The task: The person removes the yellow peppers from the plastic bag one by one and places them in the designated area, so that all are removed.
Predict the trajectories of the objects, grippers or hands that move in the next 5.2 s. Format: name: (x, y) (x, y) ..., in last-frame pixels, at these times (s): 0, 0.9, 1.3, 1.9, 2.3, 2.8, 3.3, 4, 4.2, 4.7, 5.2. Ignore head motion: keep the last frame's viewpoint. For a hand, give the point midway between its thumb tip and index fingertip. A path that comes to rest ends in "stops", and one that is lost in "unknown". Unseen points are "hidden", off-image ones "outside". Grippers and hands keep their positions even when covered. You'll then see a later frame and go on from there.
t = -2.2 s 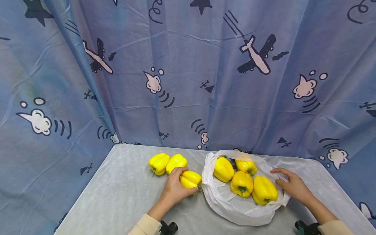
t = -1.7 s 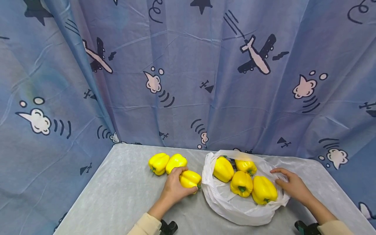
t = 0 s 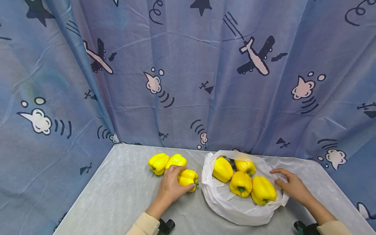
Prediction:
left hand: (197, 176) (208, 171) (220, 171) (236, 176) (244, 179) (248, 181) stops

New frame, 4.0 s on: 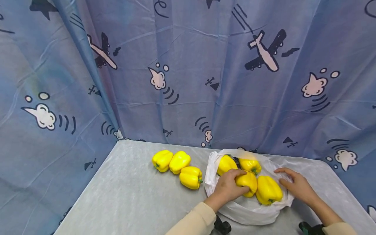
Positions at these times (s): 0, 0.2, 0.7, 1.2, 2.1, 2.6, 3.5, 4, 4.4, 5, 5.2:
yellow bell pepper: (246, 184) (246, 184) (245, 185) (246, 185) (244, 182) (240, 179) (228, 171) (214, 166) (201, 162) (180, 162) (177, 164)
left hand: (254, 179) (254, 179) (253, 180) (255, 180) (251, 177) (246, 174) (232, 169) (219, 162) (206, 158) (184, 160) (181, 162)

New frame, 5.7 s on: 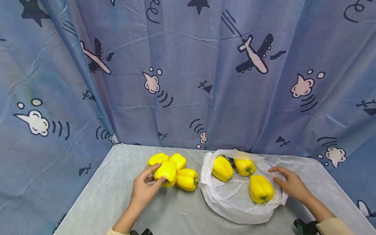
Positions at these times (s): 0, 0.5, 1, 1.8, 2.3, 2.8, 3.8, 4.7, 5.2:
yellow bell pepper: (166, 173) (162, 180) (162, 183) stops
left hand: (170, 170) (166, 175) (167, 178) (169, 179) (170, 179) (170, 180) (178, 173) (211, 174) (229, 172)

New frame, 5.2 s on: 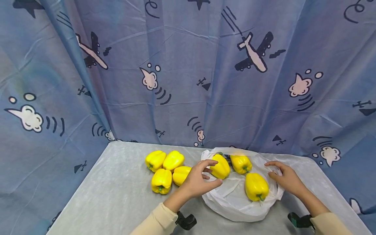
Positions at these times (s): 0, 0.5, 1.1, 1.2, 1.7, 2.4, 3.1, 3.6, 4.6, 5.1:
yellow bell pepper: (257, 187) (257, 187) (257, 187) (257, 187) (257, 187) (257, 187) (257, 188) (254, 187) (241, 184) (230, 180)
left hand: (226, 171) (238, 170) (253, 173) (254, 174) (260, 180) (262, 182) (262, 183) (258, 184) (245, 182) (235, 179)

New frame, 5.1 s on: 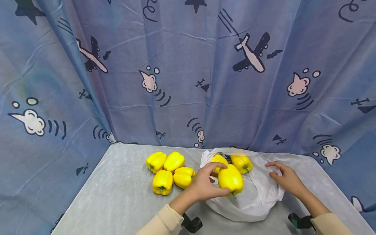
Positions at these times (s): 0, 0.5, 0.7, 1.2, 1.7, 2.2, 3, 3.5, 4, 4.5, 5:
yellow bell pepper: (230, 180) (220, 178) (215, 177) (198, 176) (183, 171) (165, 167) (143, 174) (142, 178) stops
left hand: (235, 178) (225, 176) (220, 175) (202, 175) (187, 171) (169, 166) (148, 170) (146, 175) (147, 176) (149, 175) (147, 173)

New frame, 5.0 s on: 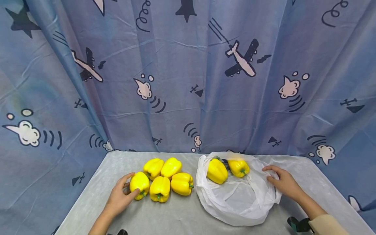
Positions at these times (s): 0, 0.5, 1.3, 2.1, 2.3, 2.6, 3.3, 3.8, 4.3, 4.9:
left hand: (144, 179) (142, 173) (161, 173) (196, 170) (205, 168) (219, 169) (231, 168) (230, 167) (227, 168) (228, 169)

